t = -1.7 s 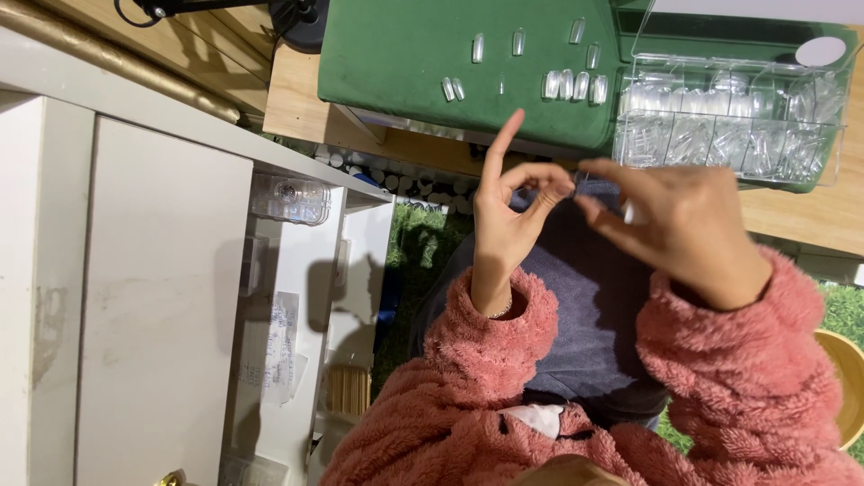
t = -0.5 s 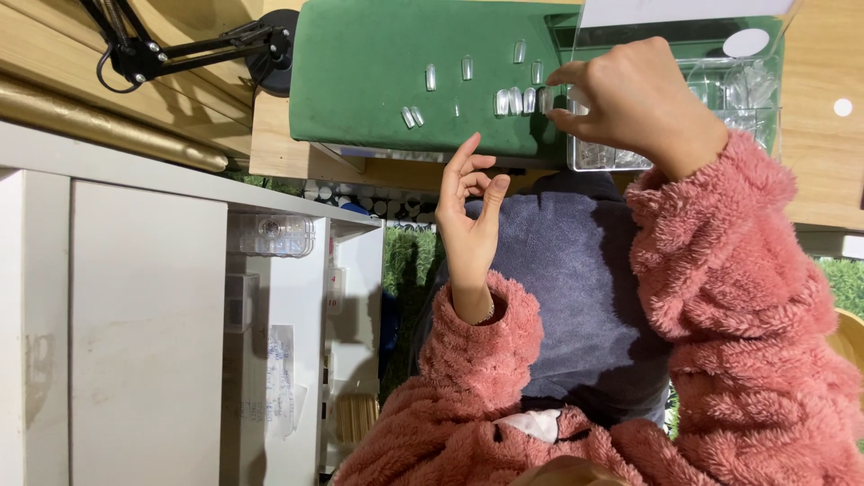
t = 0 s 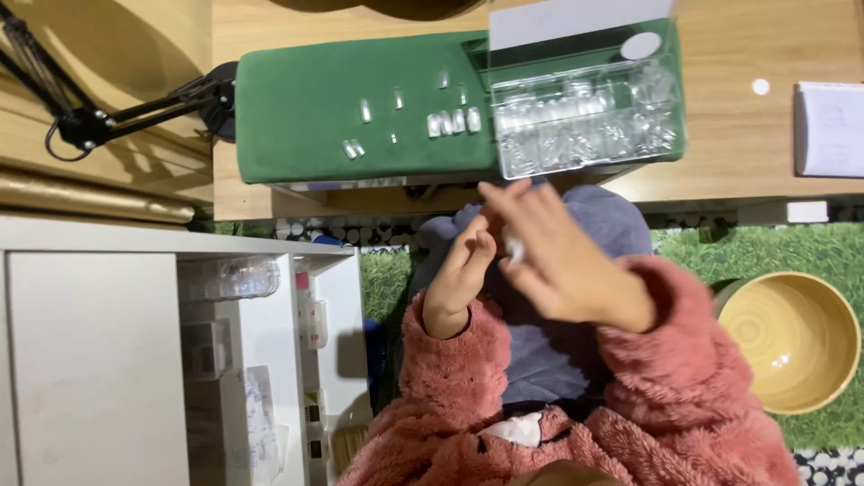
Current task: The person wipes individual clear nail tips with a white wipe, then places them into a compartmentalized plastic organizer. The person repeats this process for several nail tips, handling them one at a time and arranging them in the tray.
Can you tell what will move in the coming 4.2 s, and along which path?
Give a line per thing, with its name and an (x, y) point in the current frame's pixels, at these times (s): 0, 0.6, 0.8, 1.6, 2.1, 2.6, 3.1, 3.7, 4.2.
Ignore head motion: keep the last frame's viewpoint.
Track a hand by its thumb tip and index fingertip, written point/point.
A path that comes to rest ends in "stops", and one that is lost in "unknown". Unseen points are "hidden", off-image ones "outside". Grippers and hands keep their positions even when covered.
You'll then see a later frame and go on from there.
white wipe: (514, 250) (529, 247) (536, 247) (539, 239) (526, 240) (513, 241) stops
clear nail tip: (474, 119) (474, 119) (474, 119) (474, 119) (474, 119) (474, 119) (474, 119) (476, 125) (591, 75)
left hand: (488, 235)/(520, 190) (555, 213)/(560, 184) (567, 218)/(567, 189) (568, 212)/(565, 182) (554, 215)/(547, 188) (539, 219)/(532, 196) (538, 219)/(529, 193) (539, 219)/(531, 194) (545, 213)/(538, 193)
right hand: (507, 259)/(481, 193) (712, 83)/(664, 90) (677, 70)/(637, 90) (645, 95)/(620, 109) (561, 94)/(569, 88) (476, 146)/(478, 95) (472, 146)/(468, 101) (473, 142)/(477, 112) (595, 100)/(584, 65)

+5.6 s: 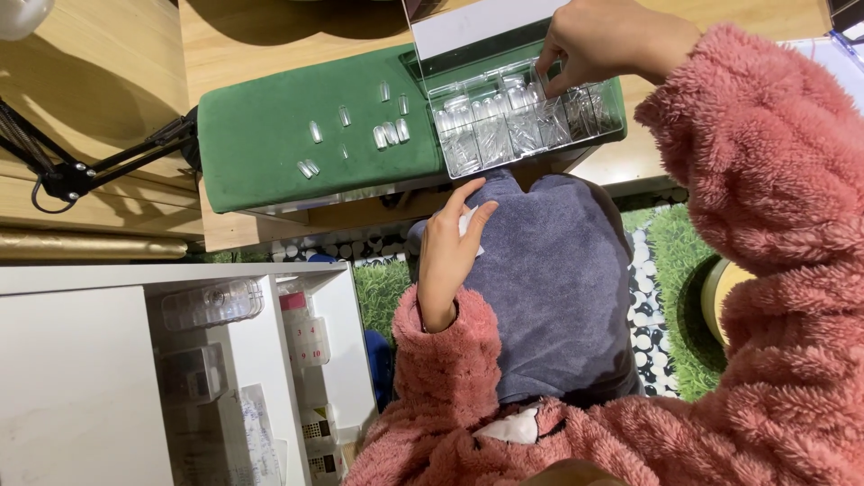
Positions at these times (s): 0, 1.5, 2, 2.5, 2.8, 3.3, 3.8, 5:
left hand: (492, 205)/(484, 184) (506, 134)/(510, 115) (500, 93)/(511, 103) (508, 86)/(532, 90) (513, 89)/(543, 79) (516, 91)/(546, 86) (509, 98)/(544, 82) (582, 232)/(625, 221)
right hand: (549, 98)/(544, 69) (543, 101)/(544, 78) (543, 98)/(540, 74) (549, 96)/(542, 81) (560, 72)/(548, 77) (561, 78)/(547, 80) (554, 68)/(540, 74) (567, 73)/(545, 91)

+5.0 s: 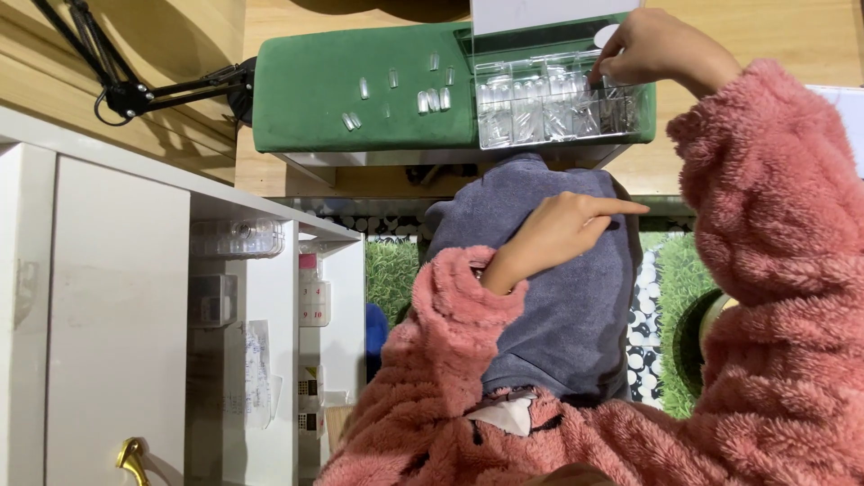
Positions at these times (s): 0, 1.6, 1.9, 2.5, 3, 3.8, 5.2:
clear nail tip: (444, 99) (446, 94) (578, 37) (598, 72) (597, 81) (596, 83) hidden
left hand: (604, 216)/(645, 210) (602, 224)/(598, 224) (602, 214)/(624, 217) (609, 214)/(633, 222) stops
right hand: (613, 68)/(589, 83) (442, 115)/(444, 84) (584, 50)/(598, 30) (597, 86)/(602, 67) (598, 93)/(601, 77) (601, 97)/(603, 73) (600, 71)/(609, 68)

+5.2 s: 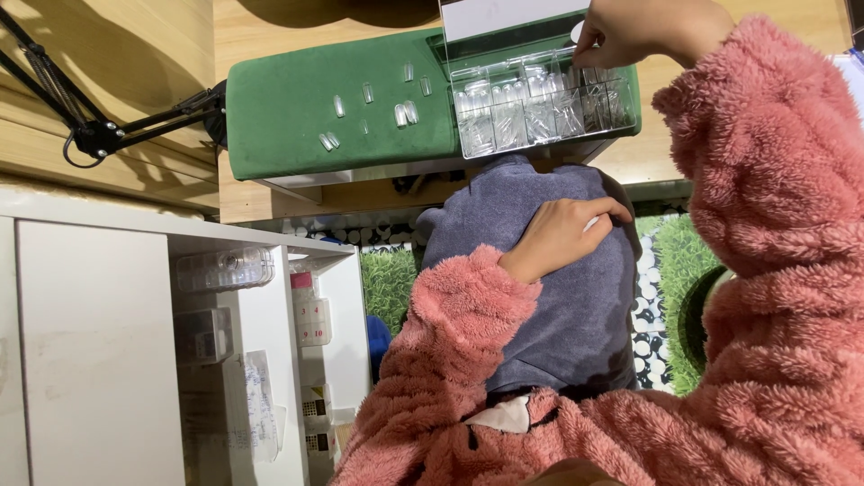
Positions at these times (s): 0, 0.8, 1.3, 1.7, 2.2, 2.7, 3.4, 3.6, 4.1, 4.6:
clear nail tip: (410, 111) (410, 111) (410, 111) (410, 111) (410, 111) (410, 111) (409, 108) (409, 107) (412, 109) (497, 67)
left hand: (602, 216)/(626, 220) (600, 215)/(625, 219) (600, 214)/(624, 218) (599, 214)/(624, 218) (600, 215)/(621, 211) (597, 215)/(591, 222) (593, 213)/(586, 221) (596, 213)/(589, 221) (597, 215)/(588, 225) (597, 214)/(614, 207)
right hand: (576, 67)/(586, 62) (572, 78)/(581, 65) (580, 60)/(604, 71) (586, 60)/(605, 63) (578, 38)/(606, 57) (407, 131)/(397, 87) (407, 129)/(397, 92) (407, 128)/(397, 92) (407, 129)/(406, 101) (492, 86)/(494, 58)

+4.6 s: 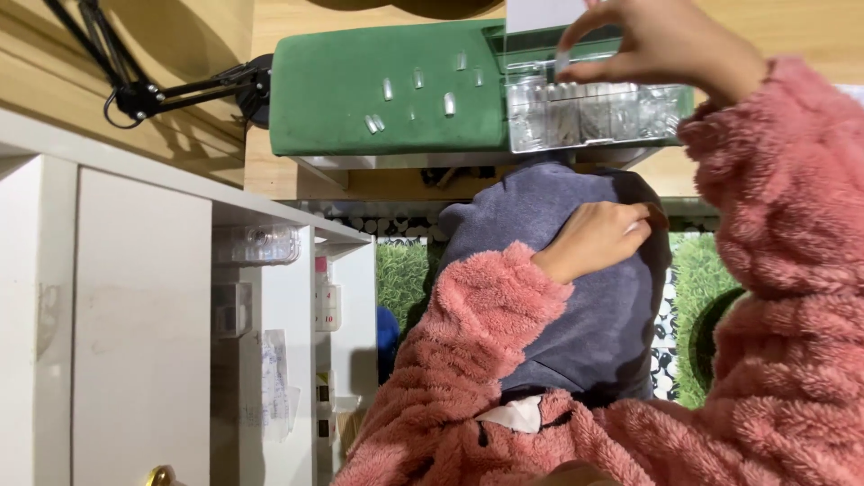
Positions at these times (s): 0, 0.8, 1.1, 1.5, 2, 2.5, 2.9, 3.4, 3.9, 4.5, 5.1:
clear nail tip: (562, 65) (636, 69) (637, 73) (638, 78) hidden hidden hidden hidden hidden hidden hidden
left hand: (643, 223)/(659, 217) (618, 80)/(635, 83) (618, 79)/(636, 84) (617, 81)/(617, 94) (607, 83)/(601, 93) (612, 82)/(603, 97) (618, 85)/(614, 93) (620, 85)/(618, 90) (619, 80)/(617, 91) (622, 83)/(623, 91) (619, 84)/(611, 97)
right hand: (560, 83)/(561, 55) (644, 87)/(646, 70) (646, 88)/(645, 70) (650, 92)/(647, 74) (653, 94)/(655, 77) (651, 90)/(658, 77) (644, 77)/(647, 74) (637, 78)/(651, 70) (640, 94)/(644, 78) (645, 66)/(641, 69) (649, 64)/(669, 68)

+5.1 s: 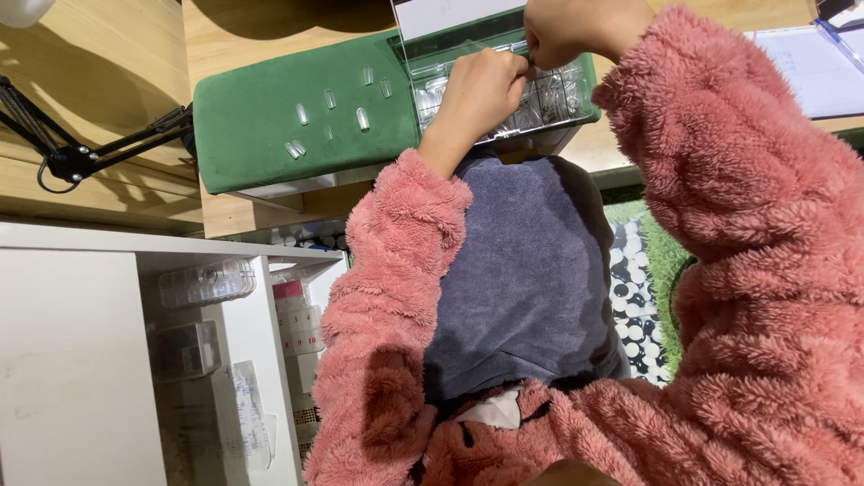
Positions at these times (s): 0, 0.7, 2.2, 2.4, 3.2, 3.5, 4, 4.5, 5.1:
white wipe: hidden (399, 154) (496, 287) (502, 288) (470, 233) (427, 124) (442, 146) (443, 147) (465, 201)
clear nail tip: (362, 119) (362, 119) (440, 56) (519, 45) (500, 66) (493, 74) (485, 112) (486, 113) (513, 195)
left hand: (512, 77)/(509, 90) (424, 135)/(454, 127) (525, 298)/(542, 304) (533, 298)/(549, 306) (506, 222)/(520, 215) (462, 99)/(469, 84) (479, 117)/(487, 126) (483, 121)/(492, 114) (510, 202)/(498, 222)
right hand: (544, 52)/(562, 53) (481, 23)/(479, 14) (427, 74)/(436, 54) (505, 61)/(527, 50) (515, 79)/(537, 71) (486, 99)/(497, 71) (489, 135)/(474, 102) (485, 141)/(468, 106) (530, 202)/(507, 195)

